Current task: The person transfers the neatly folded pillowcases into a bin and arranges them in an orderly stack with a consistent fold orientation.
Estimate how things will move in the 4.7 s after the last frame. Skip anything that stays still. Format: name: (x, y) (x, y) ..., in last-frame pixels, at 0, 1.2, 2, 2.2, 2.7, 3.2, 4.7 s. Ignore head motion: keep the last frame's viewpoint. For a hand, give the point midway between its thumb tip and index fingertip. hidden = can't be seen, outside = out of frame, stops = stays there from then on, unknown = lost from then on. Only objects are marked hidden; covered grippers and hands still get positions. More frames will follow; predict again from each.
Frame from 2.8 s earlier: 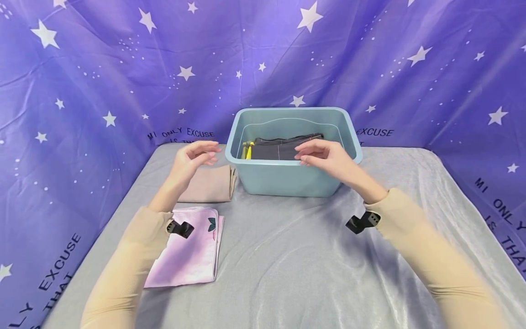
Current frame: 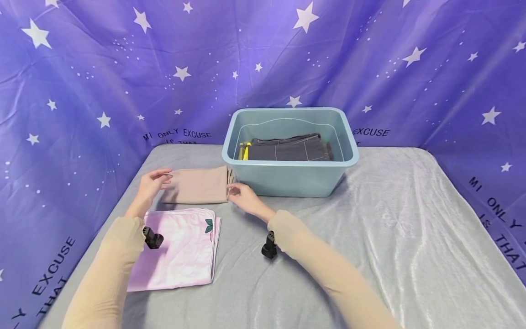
left hand: (172, 173) (167, 177) (171, 182) (172, 182) (173, 182) (174, 185) (169, 183)

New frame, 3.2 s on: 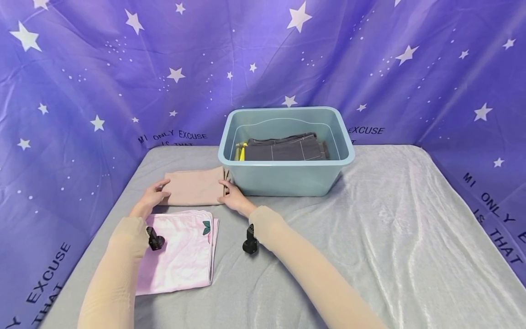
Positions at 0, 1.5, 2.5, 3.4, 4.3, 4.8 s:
folded beige pillowcase: (193, 187) (189, 185) (178, 182) (171, 178) (173, 168) (186, 161)
left hand: (170, 187) (165, 185) (153, 184) (141, 180) (139, 172) (150, 164)
right hand: (219, 190) (219, 187) (212, 183) (206, 178) (215, 169) (228, 163)

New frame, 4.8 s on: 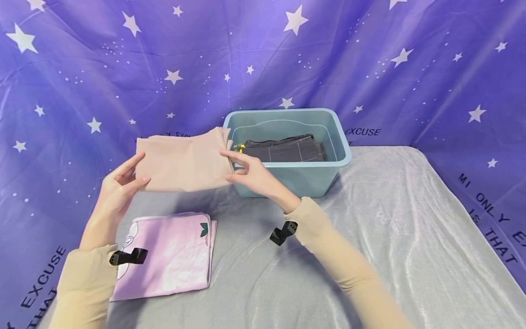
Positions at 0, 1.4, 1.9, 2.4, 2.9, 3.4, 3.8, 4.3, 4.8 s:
folded beige pillowcase: (183, 163) (232, 148) (251, 143) (264, 138) (273, 134) (278, 131) (279, 133) (279, 133) (280, 149)
left hand: (148, 166) (198, 147) (216, 141) (230, 133) (240, 128) (247, 126) (249, 127) stops
right hand: (225, 164) (273, 149) (292, 142) (306, 135) (314, 129) (319, 125) (319, 125) (319, 127) (323, 131)

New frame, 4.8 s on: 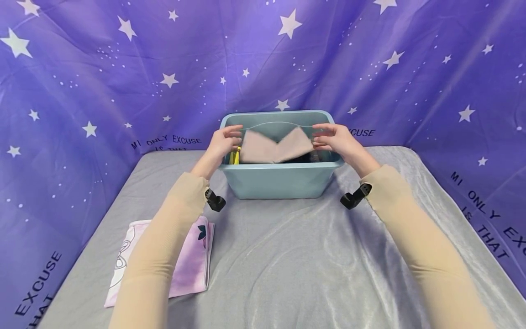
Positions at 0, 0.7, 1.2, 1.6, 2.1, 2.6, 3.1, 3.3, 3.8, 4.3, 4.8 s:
left hand: (245, 133) (244, 137) (241, 143) (235, 149) (223, 163) (208, 177) (196, 187) (192, 189) (182, 201) (172, 209) (159, 220)
right hand: (318, 132) (315, 135) (310, 140) (308, 145) (301, 157) (289, 172) (276, 183) (272, 187) (261, 196) (249, 208) (238, 217)

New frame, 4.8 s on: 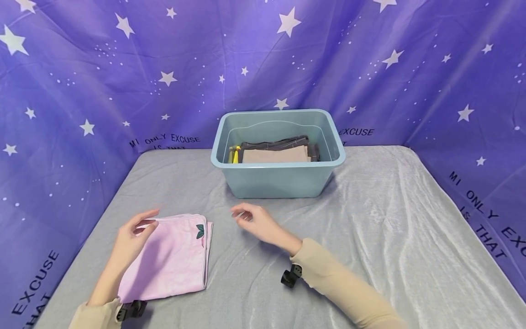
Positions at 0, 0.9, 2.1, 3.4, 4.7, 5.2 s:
left hand: (157, 219) (126, 235) (118, 245) (130, 245) (127, 244) (127, 242)
right hand: (236, 216) (221, 231) (212, 234) (199, 240) (201, 239) (204, 235)

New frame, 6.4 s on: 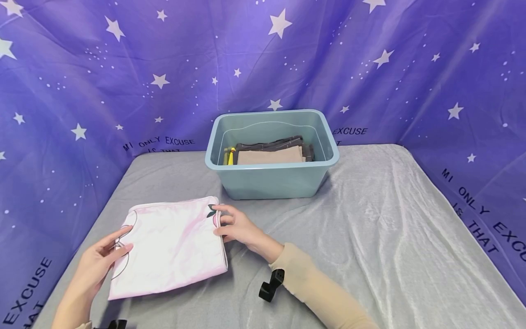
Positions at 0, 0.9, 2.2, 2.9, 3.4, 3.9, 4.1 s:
folded pink printed pillowcase: (170, 247) (181, 240) (196, 219) (213, 205) (228, 194) (241, 183) (246, 179)
left hand: (129, 239) (135, 234) (149, 211) (167, 196) (182, 186) (196, 174) (202, 170)
right hand: (215, 221) (225, 211) (244, 191) (262, 176) (278, 167) (291, 157) (296, 154)

